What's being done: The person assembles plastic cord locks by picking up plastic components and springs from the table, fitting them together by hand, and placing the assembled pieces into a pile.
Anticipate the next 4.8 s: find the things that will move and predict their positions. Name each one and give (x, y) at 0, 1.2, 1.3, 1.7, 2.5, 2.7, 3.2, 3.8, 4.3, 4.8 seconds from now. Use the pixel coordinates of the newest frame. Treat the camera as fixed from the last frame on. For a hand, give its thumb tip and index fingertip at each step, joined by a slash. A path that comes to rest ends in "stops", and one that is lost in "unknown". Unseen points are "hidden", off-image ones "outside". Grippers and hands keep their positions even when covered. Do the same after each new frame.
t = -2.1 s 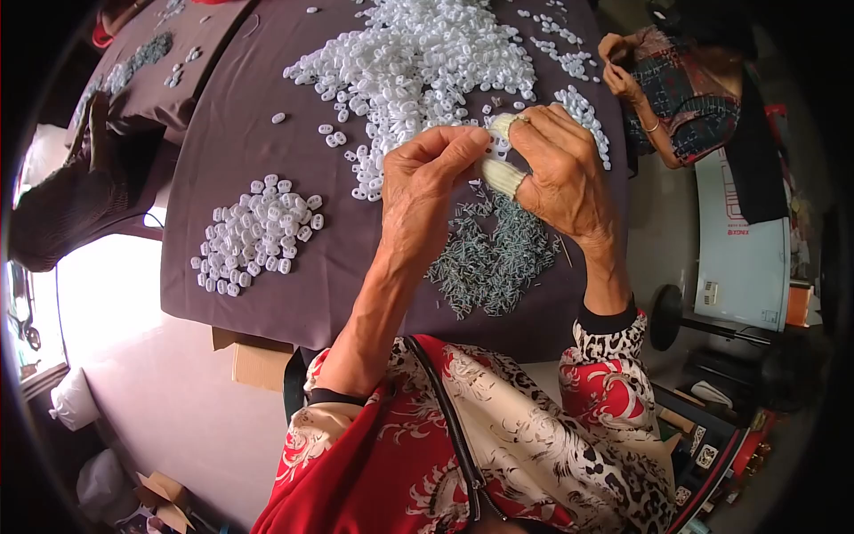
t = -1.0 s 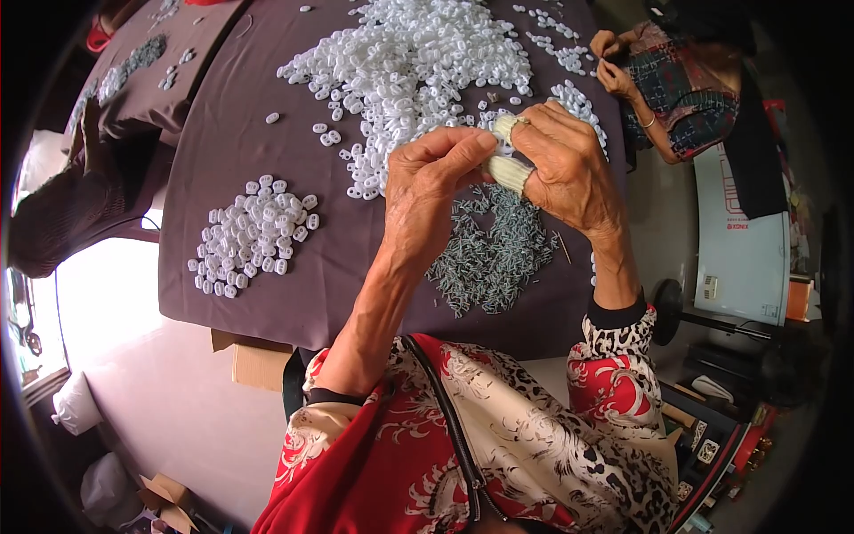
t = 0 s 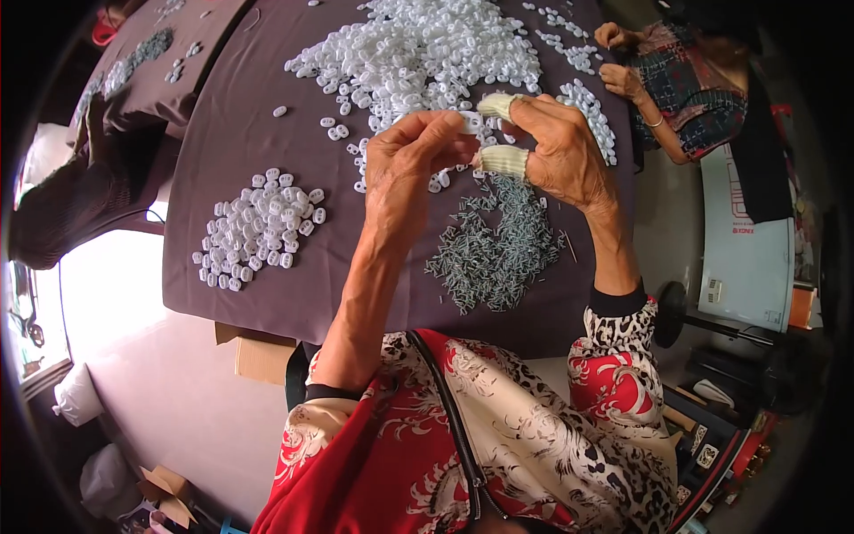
white plastic cord lock: (468, 123) (369, 120) (349, 128) (249, 195) hidden hidden hidden hidden hidden hidden
small white cord lock plunger: hidden (414, 209) (414, 209) (414, 209) (426, 173) (435, 165) (442, 142) (423, 140) (422, 132) (467, 87)
left hand: (454, 117)/(463, 126) (379, 125)/(381, 118) (352, 132)/(351, 125) (257, 200)/(248, 189) (419, 186)/(421, 181) (432, 176)/(435, 173) (437, 149)/(437, 145) (416, 144)/(421, 135) (418, 138)/(417, 128) (466, 98)/(463, 83)
right hand: (493, 151)/(501, 118) (486, 139)/(477, 129) (486, 142)/(478, 131) (459, 181)/(460, 172) (451, 167)/(435, 174) (451, 166)/(442, 167) (466, 161)/(460, 143) (474, 176)/(473, 170) (471, 184)/(473, 188) (463, 186)/(462, 188)

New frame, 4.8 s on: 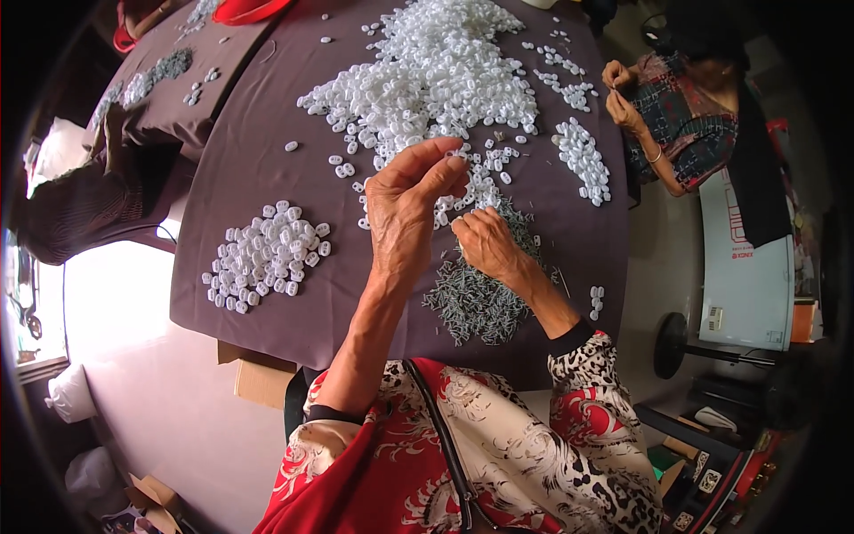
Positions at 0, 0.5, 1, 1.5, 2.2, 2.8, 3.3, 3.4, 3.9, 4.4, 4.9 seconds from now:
small white cord lock plunger: (452, 154) (421, 157) (414, 165) (424, 177) (464, 196) (467, 210) (468, 212) (470, 214) (477, 218) (459, 200) (411, 182)
small metal spring: hidden hidden hidden hidden (477, 199) (483, 209) (483, 212) (485, 214) (488, 216) (473, 192) hidden
left hand: (455, 161)/(454, 146) (422, 162)/(422, 146) (419, 169)/(418, 154) (433, 177)/(431, 166) (466, 200)/(465, 182) (471, 214)/(472, 198) (472, 217)/(471, 202) (472, 217)/(472, 201) (476, 224)/(474, 205) (465, 205)/(465, 191) (422, 185)/(423, 175)
right hand: (464, 235)/(463, 236) (474, 225)/(472, 222) (463, 239)/(463, 237) (474, 223)/(468, 217) (503, 194)/(486, 162) (510, 204)/(484, 160) (498, 212)/(481, 164) (499, 212)/(484, 163) (498, 212)/(479, 171) (507, 187)/(488, 149) (465, 187)/(457, 168)

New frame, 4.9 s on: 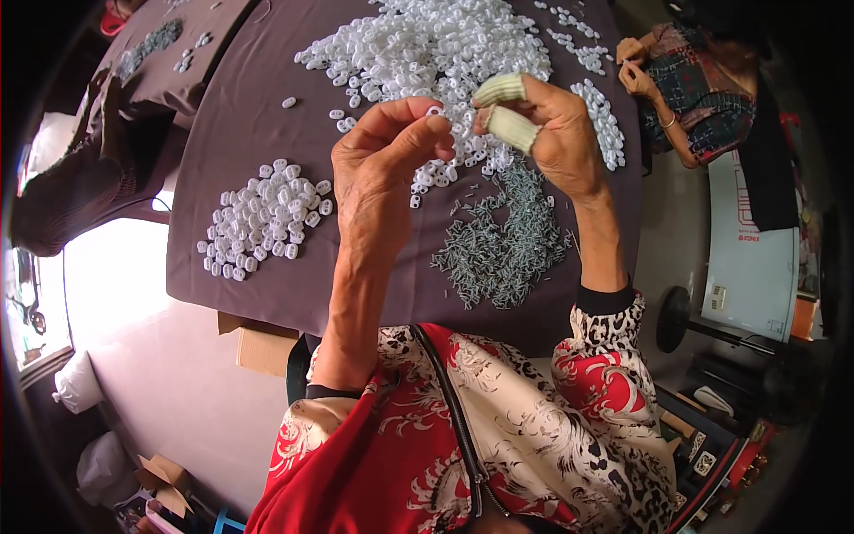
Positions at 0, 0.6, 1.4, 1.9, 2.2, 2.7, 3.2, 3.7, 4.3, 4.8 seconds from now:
small white cord lock plunger: (435, 112) (428, 107) (496, 112) (514, 112) (515, 118) (512, 113) stops
small metal spring: hidden hidden (508, 106) (528, 114) (527, 122) (525, 121) (524, 120) (523, 117) (518, 116) hidden
white oval cord lock housing: hidden (462, 162) (527, 110) (546, 97) (545, 98) (533, 95) (530, 94) (528, 93) (521, 95) (518, 98)
left hand: (444, 120)/(444, 111) (426, 111)/(429, 106) (496, 119)/(498, 112) (518, 116)/(518, 110) (518, 124)/(517, 115) (513, 120)/(510, 113) (517, 119)/(514, 115) (516, 118)/(515, 107) (509, 117)/(512, 105) (509, 122)/(503, 101)
right hand: (490, 127)/(478, 110) (463, 173)/(470, 167) (545, 122)/(527, 85) (572, 108)/(555, 77) (575, 106)/(559, 72) (565, 107)/(546, 69) unknown

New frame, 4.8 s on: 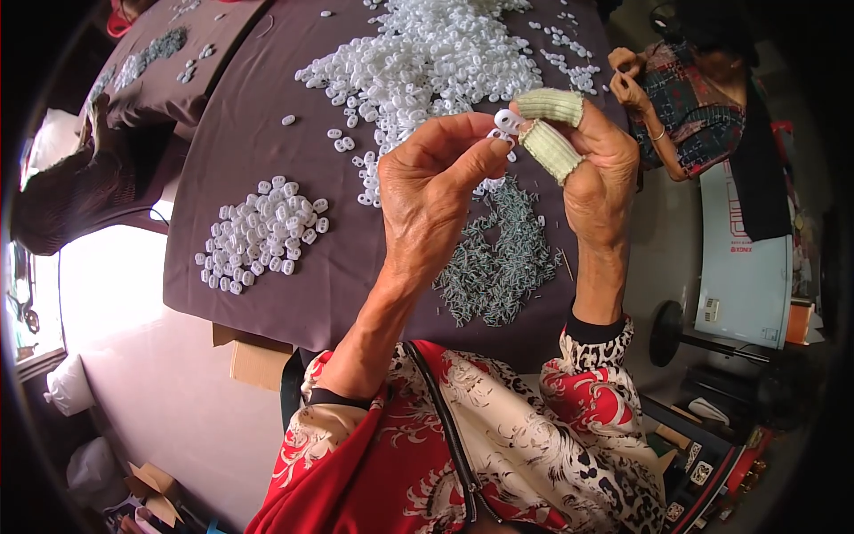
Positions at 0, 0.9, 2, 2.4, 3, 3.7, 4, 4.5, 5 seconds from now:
white oval cord lock housing: (508, 121) (505, 127) (500, 132) (497, 143) (502, 141) (501, 149) (500, 152) (493, 159) (491, 160)
left hand: (500, 145)/(494, 124) (503, 144)/(492, 122) (480, 133)/(489, 138) (484, 135)/(492, 141) (487, 139)/(495, 145) (484, 146)/(489, 146) (484, 149)/(491, 151) (480, 159)/(484, 160) (476, 159)/(483, 163)
right hand: (546, 136)/(523, 101) (544, 143)/(519, 106) (507, 156)/(513, 116) (507, 166)/(511, 126) (503, 165)/(510, 123) (513, 164)/(514, 134) (508, 169)/(515, 143) (507, 171)/(512, 156) (503, 168)/(514, 161)

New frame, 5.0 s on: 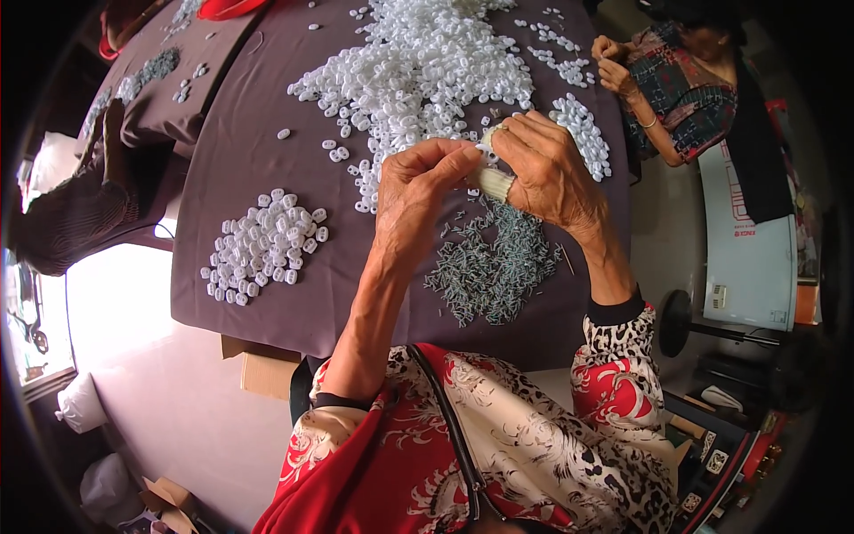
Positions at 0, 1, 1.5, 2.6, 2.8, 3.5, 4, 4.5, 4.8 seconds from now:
left hand: (470, 153)/(477, 157) (475, 153)/(481, 162) (474, 155)/(482, 165) (473, 154)/(480, 161) (472, 153)/(478, 162) (465, 147)/(473, 156) (460, 149)/(473, 144) stops
right hand: (498, 161)/(507, 152) (493, 165)/(511, 154) (488, 168)/(506, 161) (485, 165)/(504, 159) (488, 162)/(502, 157) (478, 160)/(496, 151) (488, 163)/(488, 124) (496, 157)/(492, 128) (496, 157)/(487, 126)

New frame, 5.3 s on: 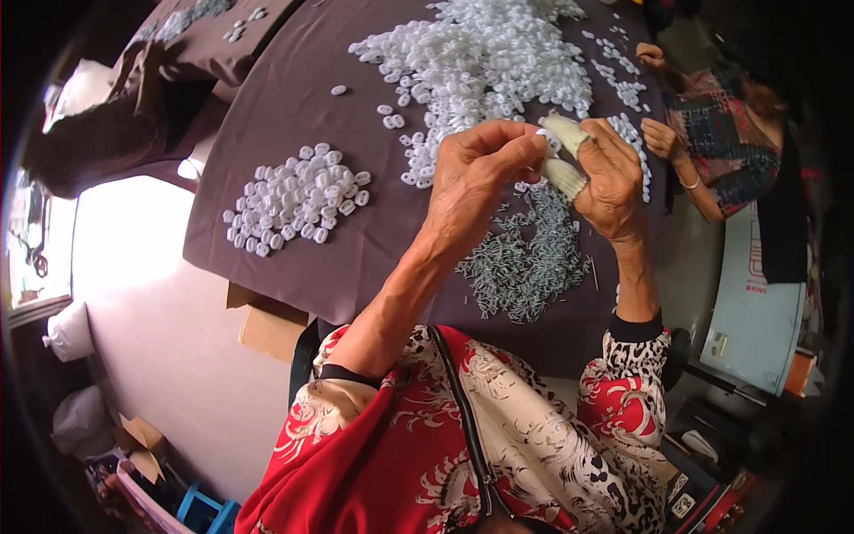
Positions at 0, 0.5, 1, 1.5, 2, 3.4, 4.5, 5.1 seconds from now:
white oval cord lock housing: (548, 140) (308, 164) hidden hidden hidden hidden hidden hidden
small white cord lock plunger: hidden (455, 207) (462, 196) (470, 184) (479, 170) (576, 143) (564, 141) (567, 144)
left hand: (529, 136)/(536, 137) (305, 171)/(298, 163) (445, 203)/(440, 198) (456, 201)/(451, 198) (475, 175)/(474, 171) (567, 145)/(567, 143) (551, 143)/(554, 139) (555, 145)/(559, 135)
right hand: (556, 162)/(563, 128) (522, 203)/(521, 192) (496, 202)/(498, 194) (512, 206)/(517, 204) (530, 184)/(524, 178) (600, 151)/(591, 129) (593, 157)/(577, 135) (596, 153)/(585, 129)

